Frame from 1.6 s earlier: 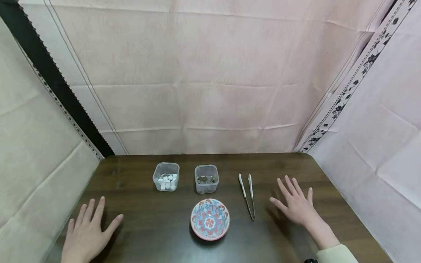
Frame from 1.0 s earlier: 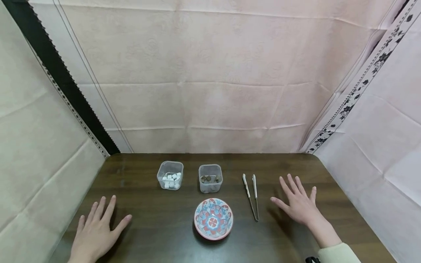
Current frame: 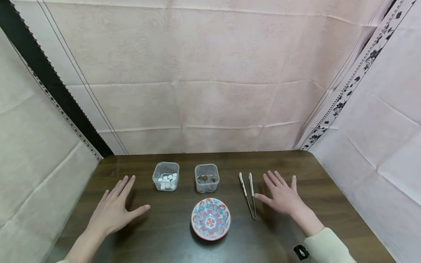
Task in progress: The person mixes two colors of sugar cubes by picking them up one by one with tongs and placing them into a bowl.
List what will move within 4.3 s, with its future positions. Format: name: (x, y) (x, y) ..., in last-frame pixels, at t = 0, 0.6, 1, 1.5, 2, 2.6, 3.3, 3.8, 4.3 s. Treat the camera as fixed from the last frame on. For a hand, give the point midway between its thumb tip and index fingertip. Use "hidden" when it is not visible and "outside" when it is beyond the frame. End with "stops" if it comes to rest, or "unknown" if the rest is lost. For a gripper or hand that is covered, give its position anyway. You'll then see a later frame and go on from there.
white-tipped metal tongs: (249, 194) (249, 194) (249, 194) (249, 194) (249, 194) (248, 194) (248, 193) (249, 192) (247, 180)
left hand: (140, 191) (147, 183) (149, 182) (152, 182) stops
right hand: (258, 185) (251, 189) (246, 192) (247, 193) (247, 193) (245, 193) (247, 194) (249, 193) (245, 185)

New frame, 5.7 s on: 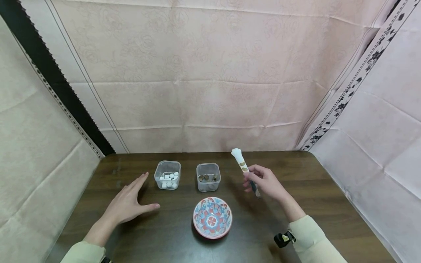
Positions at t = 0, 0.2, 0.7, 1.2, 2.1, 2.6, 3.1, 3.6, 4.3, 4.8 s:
white-tipped metal tongs: (246, 172) (244, 171) (243, 172) (241, 174) (240, 174) (238, 171) (233, 169) (227, 166) (214, 164) (198, 164)
right hand: (243, 175) (241, 175) (240, 176) (237, 177) (235, 177) (234, 176) (230, 176) (225, 174) (215, 169) (201, 167)

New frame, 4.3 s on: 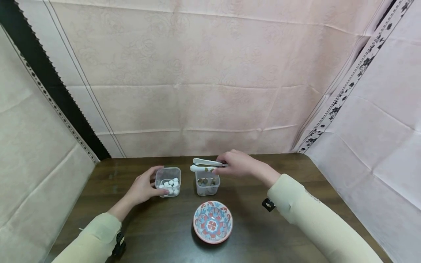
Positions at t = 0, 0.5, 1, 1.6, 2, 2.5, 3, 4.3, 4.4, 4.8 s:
white-tipped metal tongs: (214, 167) (198, 167) (185, 169) (180, 170) (179, 171) (175, 174) (174, 176) stops
right hand: (215, 172) (201, 170) (188, 172) (183, 171) (182, 170) (177, 171) (176, 170) (171, 171) (171, 171) (174, 171)

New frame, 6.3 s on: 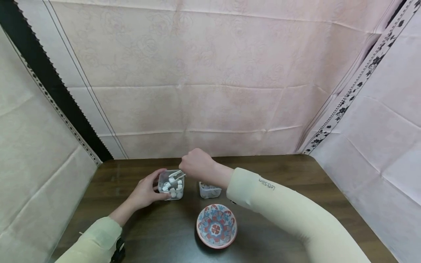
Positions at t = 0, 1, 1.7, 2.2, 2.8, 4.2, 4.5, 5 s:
white-tipped metal tongs: (182, 174) (223, 197) (225, 211) (215, 193) (186, 174) (171, 182) stops
white sugar cube: (172, 180) (206, 204) (211, 221) (211, 225) stops
right hand: (187, 170) (229, 198) (232, 210) (220, 195) (192, 175) (172, 175) stops

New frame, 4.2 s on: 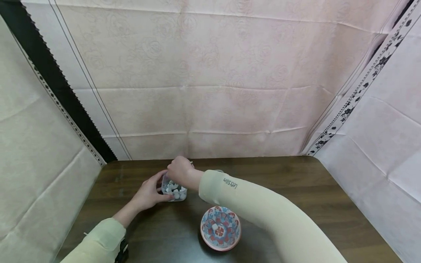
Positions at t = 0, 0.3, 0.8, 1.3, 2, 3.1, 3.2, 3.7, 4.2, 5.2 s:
white-tipped metal tongs: (174, 183) (173, 182) (173, 183) (180, 177) (199, 174) (237, 208) (239, 211) (236, 215) (236, 213) (214, 183)
white sugar cube: hidden hidden hidden (173, 184) (184, 183) (218, 217) (220, 220) (220, 225) stops
right hand: (175, 176) (173, 175) (172, 175) (182, 171) (204, 175) (242, 209) (244, 213) (241, 216) (240, 214) (219, 185)

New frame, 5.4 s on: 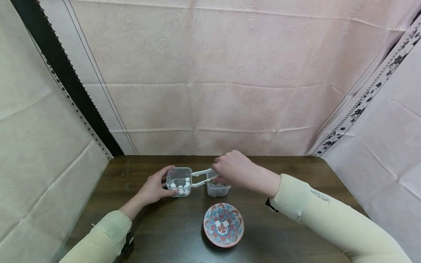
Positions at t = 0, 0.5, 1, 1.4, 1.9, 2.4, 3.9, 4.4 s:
white-tipped metal tongs: (211, 175) (203, 165) (196, 165) (192, 167) (189, 171) (183, 175) (178, 179) (179, 179)
right hand: (217, 177) (208, 169) (200, 167) (196, 168) (192, 170) (185, 174) (178, 175) (180, 174)

